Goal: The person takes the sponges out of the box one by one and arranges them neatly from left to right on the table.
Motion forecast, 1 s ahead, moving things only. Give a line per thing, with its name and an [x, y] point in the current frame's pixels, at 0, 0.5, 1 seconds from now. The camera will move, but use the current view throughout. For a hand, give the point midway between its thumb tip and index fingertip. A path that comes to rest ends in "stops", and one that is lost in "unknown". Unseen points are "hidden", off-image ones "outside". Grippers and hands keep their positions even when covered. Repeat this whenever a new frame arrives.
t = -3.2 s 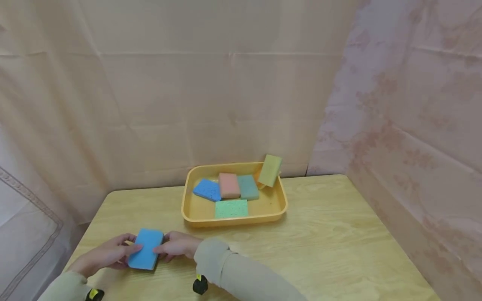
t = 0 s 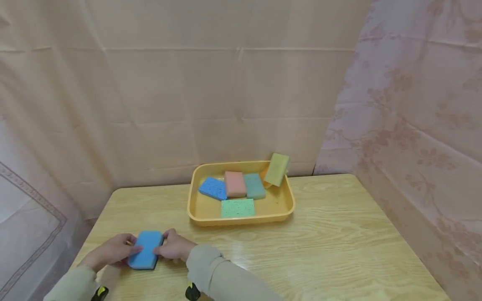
left hand: [142, 247] [143, 239] [166, 229]
right hand: [160, 244] [163, 239] [184, 209]

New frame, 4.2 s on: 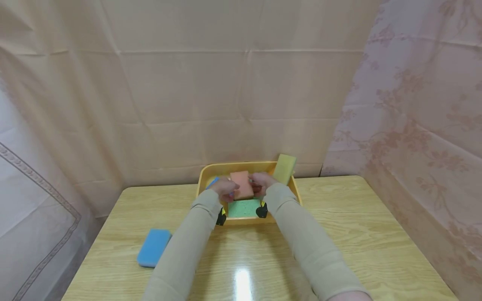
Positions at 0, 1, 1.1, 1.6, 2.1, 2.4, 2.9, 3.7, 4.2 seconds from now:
pink sponge: [241, 184] [241, 186] [241, 186] [241, 186] [240, 186] [238, 184] [236, 180] [234, 182] [231, 186]
right hand: [248, 180] [246, 185] [246, 185] [245, 185] [246, 184] [246, 183] [240, 178] [239, 179] [237, 185]

